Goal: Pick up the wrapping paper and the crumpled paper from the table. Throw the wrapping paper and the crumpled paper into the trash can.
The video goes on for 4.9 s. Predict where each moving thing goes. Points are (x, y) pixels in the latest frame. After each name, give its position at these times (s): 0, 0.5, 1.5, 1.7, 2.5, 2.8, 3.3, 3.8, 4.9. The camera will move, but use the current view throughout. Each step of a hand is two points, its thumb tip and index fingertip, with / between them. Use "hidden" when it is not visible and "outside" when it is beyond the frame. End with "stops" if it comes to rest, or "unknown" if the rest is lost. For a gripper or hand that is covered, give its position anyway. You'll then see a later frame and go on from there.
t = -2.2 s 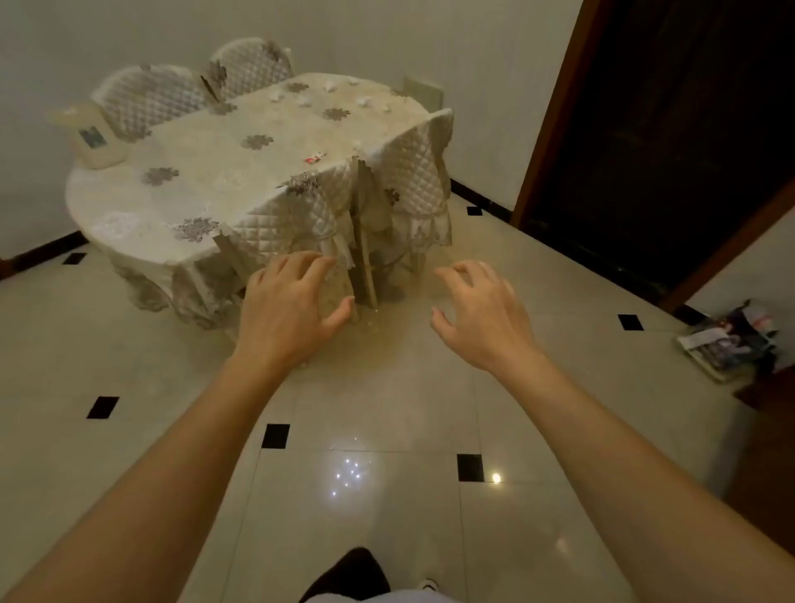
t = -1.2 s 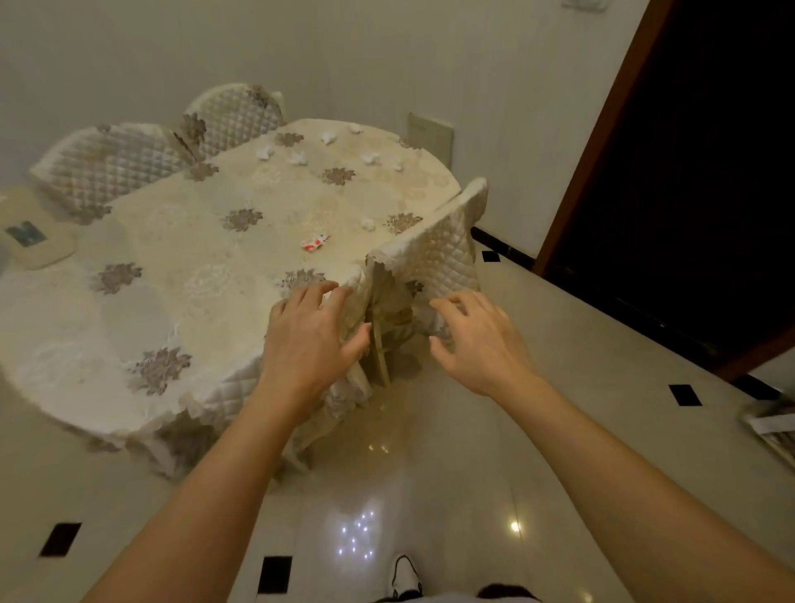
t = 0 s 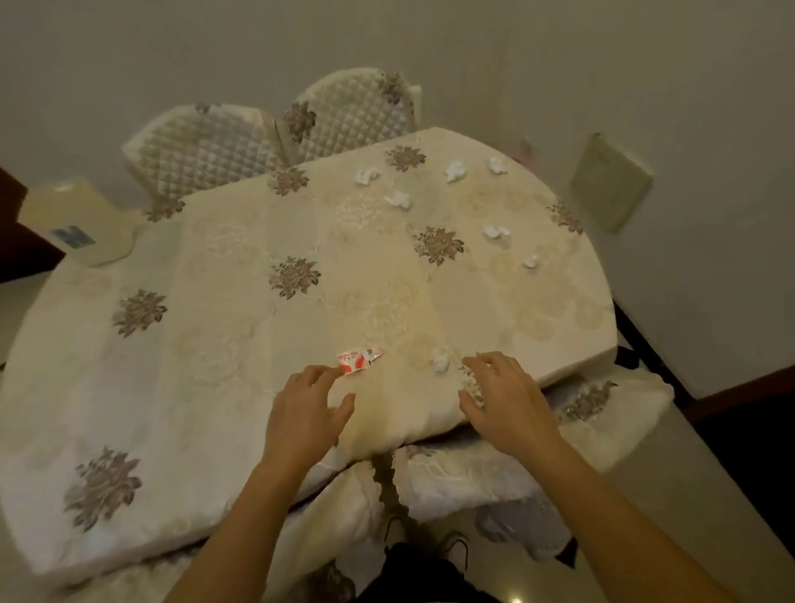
red and white wrapper: (359, 361) (361, 357) (358, 330) (353, 337) outside outside outside outside outside
crumpled white paper: (440, 361) (441, 359) (422, 324) (414, 326) (242, 495) outside outside outside outside
left hand: (352, 396)/(343, 374) (355, 364)/(348, 350) (362, 328)/(362, 343) (359, 336)/(357, 357) outside outside outside outside outside
right hand: (463, 394)/(467, 364) (439, 367)/(441, 347) (413, 326)/(414, 322) (405, 331)/(407, 326) (231, 511)/(246, 523) outside outside outside outside

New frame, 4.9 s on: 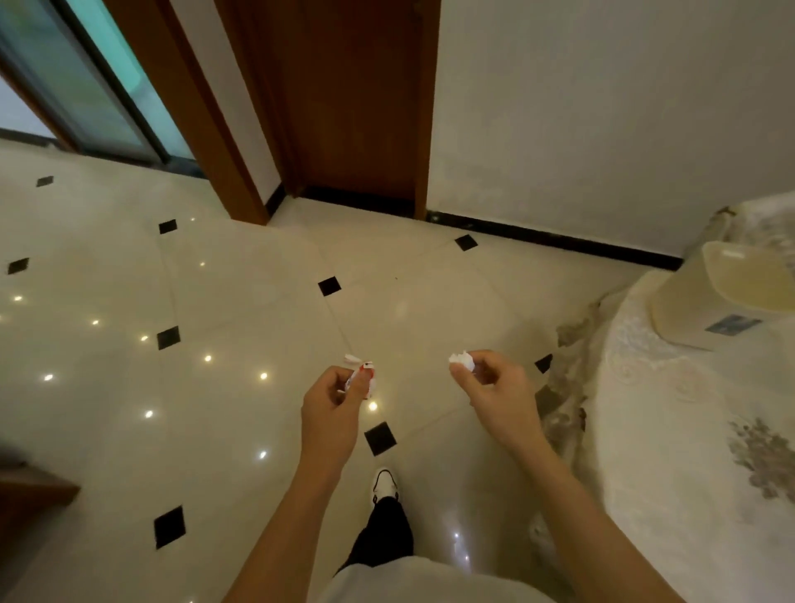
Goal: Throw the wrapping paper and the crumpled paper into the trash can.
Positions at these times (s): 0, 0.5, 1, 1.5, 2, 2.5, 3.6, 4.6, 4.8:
red and white wrapper: (360, 374) (416, 238) (531, 154) (695, 159) (768, 245) (735, 249) hidden hidden hidden
crumpled white paper: (462, 362) (488, 247) (591, 164) (748, 195) (786, 275) hidden hidden hidden hidden
left hand: (365, 369)/(368, 392) (420, 235)/(418, 247) (538, 149)/(533, 161) (702, 155)/(687, 169) (768, 242)/(763, 242) (760, 246)/(793, 248) (715, 100)/(718, 93) outside outside
right hand: (454, 363)/(456, 370) (481, 246)/(483, 251) (586, 161)/(585, 167) (736, 192)/(744, 192) (775, 270)/(789, 278) (765, 262)/outside (756, 120)/(783, 119) outside outside

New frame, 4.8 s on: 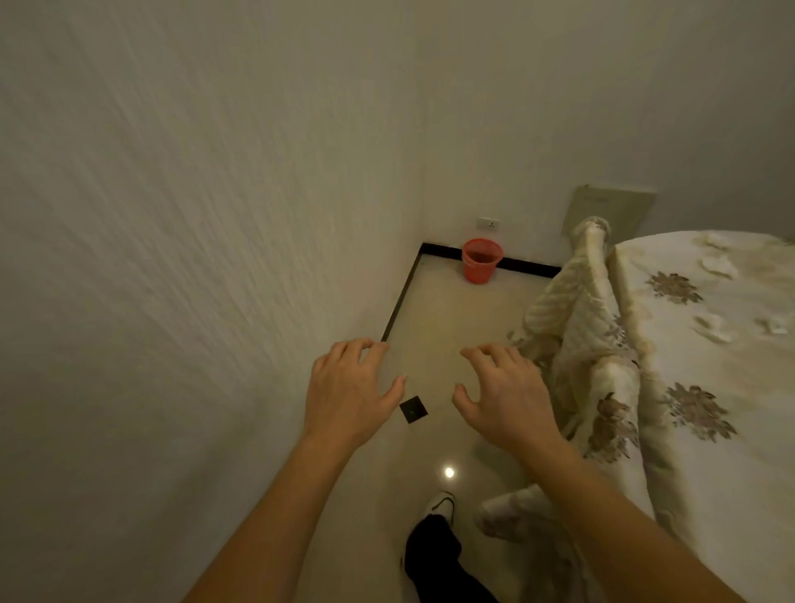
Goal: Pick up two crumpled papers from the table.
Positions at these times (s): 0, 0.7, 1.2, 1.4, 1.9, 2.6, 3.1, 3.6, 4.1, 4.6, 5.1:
crumpled white paper: (774, 324) (774, 324) (774, 324) (774, 324) (774, 324) (774, 324) (774, 324) (783, 336) outside (768, 247) (707, 289)
crumpled white paper: (712, 328) (712, 328) (712, 328) (712, 328) (712, 328) (712, 328) (719, 332) (703, 338) (765, 305) (748, 281) (669, 313)
left hand: (400, 377)/(382, 348) (456, 212)/(446, 200) (493, 152)/(489, 147) (513, 136)/(511, 129) (627, 156)/(633, 153) (729, 239)/(745, 243) (768, 304)/outside (785, 329)/(791, 332) outside (770, 242)/(775, 236) (711, 280)/(717, 278)
right hand: (456, 386)/(466, 356) (491, 225)/(500, 214) (517, 173)/(529, 167) (538, 151)/(552, 146) (643, 190)/(665, 190) (726, 282)/(750, 294) (717, 308)/(726, 333) (709, 328)/(711, 332) (775, 287)/(769, 289) (756, 262)/(752, 264) (678, 296)/(673, 294)

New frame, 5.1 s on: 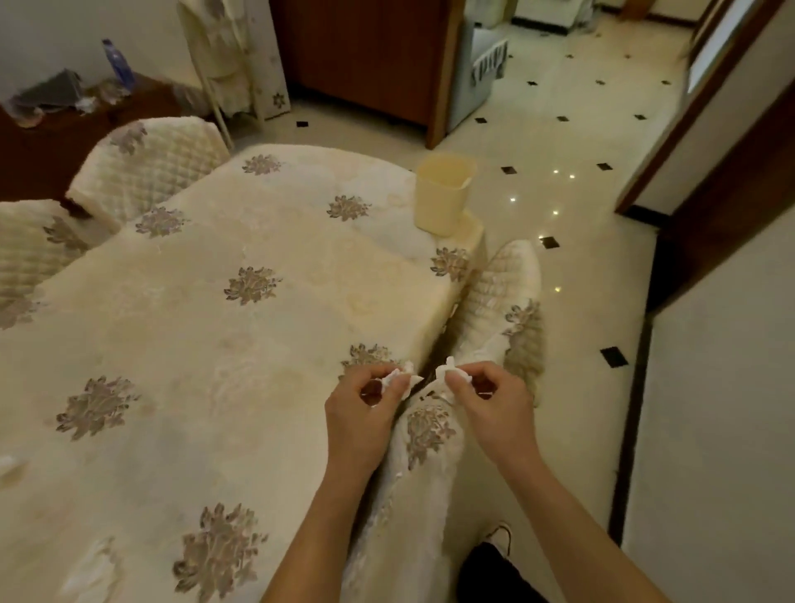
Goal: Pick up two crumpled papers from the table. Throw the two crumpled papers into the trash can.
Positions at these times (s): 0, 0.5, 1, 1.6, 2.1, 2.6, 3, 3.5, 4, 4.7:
crumpled white paper: (399, 379) (580, 313) (635, 266) (588, 160) (555, 132) (510, 98) (483, 132) (445, 156) hidden hidden
crumpled white paper: (451, 374) (626, 315) (675, 281) (622, 164) (576, 132) (516, 98) (476, 119) (444, 151) hidden hidden
left hand: (402, 376)/(400, 371) (591, 307)/(589, 303) (646, 258)/(642, 257) (597, 153)/(595, 152) (561, 126)/(561, 124) (517, 90)/(517, 87) (488, 119)/(488, 119) (456, 143)/(444, 150) (445, 146)/(428, 155) (550, 164)/(551, 180)
right hand: (450, 373)/(452, 379) (631, 315)/(634, 318) (682, 278)/(683, 281) (624, 159)/(626, 162) (577, 127)/(580, 130) (520, 93)/(525, 95) (481, 115)/(481, 116) (452, 141)/(443, 143) (443, 137)/(426, 134) (514, 165)/(498, 169)

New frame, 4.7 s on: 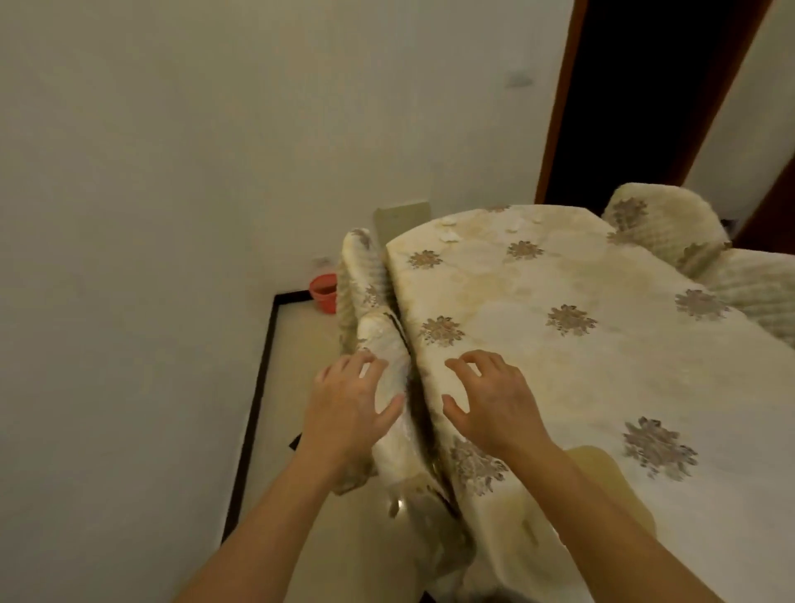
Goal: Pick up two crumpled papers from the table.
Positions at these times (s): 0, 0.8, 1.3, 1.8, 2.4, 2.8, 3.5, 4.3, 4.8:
left hand: (401, 394)/(386, 366) (231, 402)/(214, 383) (184, 324)/(177, 313) (213, 264)/(208, 257) (261, 207)/(256, 202) (287, 183)/(285, 180) (346, 156)/(347, 154) (447, 153)/(455, 151) (457, 192)/(468, 195)
right hand: (446, 400)/(452, 370) (279, 389)/(283, 359) (225, 320)/(233, 301) (242, 266)/(248, 252) (287, 210)/(292, 201) (308, 186)/(314, 179) (361, 161)/(370, 158) (452, 164)/(463, 162) (441, 208)/(448, 214)

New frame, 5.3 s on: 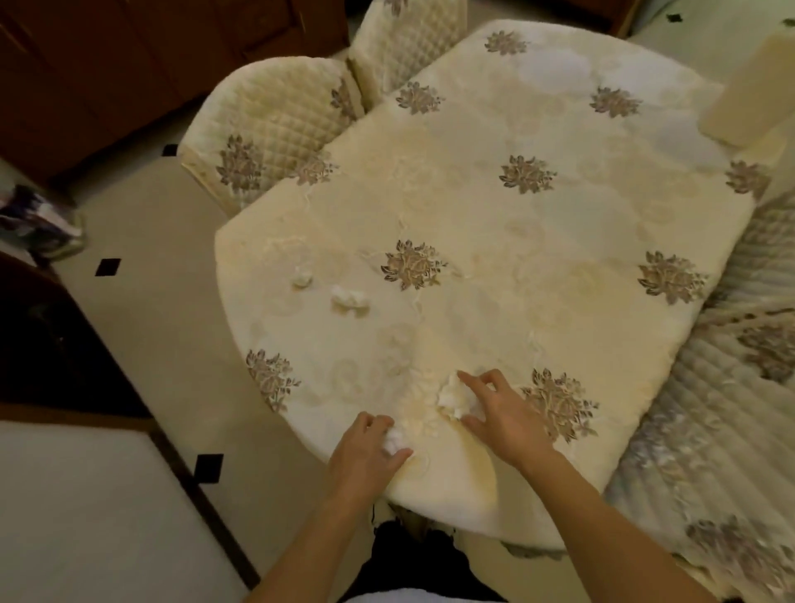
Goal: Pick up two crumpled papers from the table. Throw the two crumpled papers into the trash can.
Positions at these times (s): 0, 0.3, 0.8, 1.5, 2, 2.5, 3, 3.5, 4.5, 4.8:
crumpled white paper: (394, 439) (392, 442) (379, 406) (417, 322) (612, 409) outside outside outside outside outside
crumpled white paper: (455, 397) (450, 402) (453, 381) (511, 337) (714, 512) outside outside outside outside outside
left hand: (413, 452)/(395, 424) (405, 452)/(396, 432) (385, 407)/(385, 410) (414, 330)/(417, 346) (610, 413)/(603, 426) outside outside outside outside outside
right hand: (461, 420)/(458, 377) (452, 417)/(452, 393) (452, 388)/(456, 398) (503, 348)/(511, 374) (709, 521)/(710, 566) outside outside outside outside outside

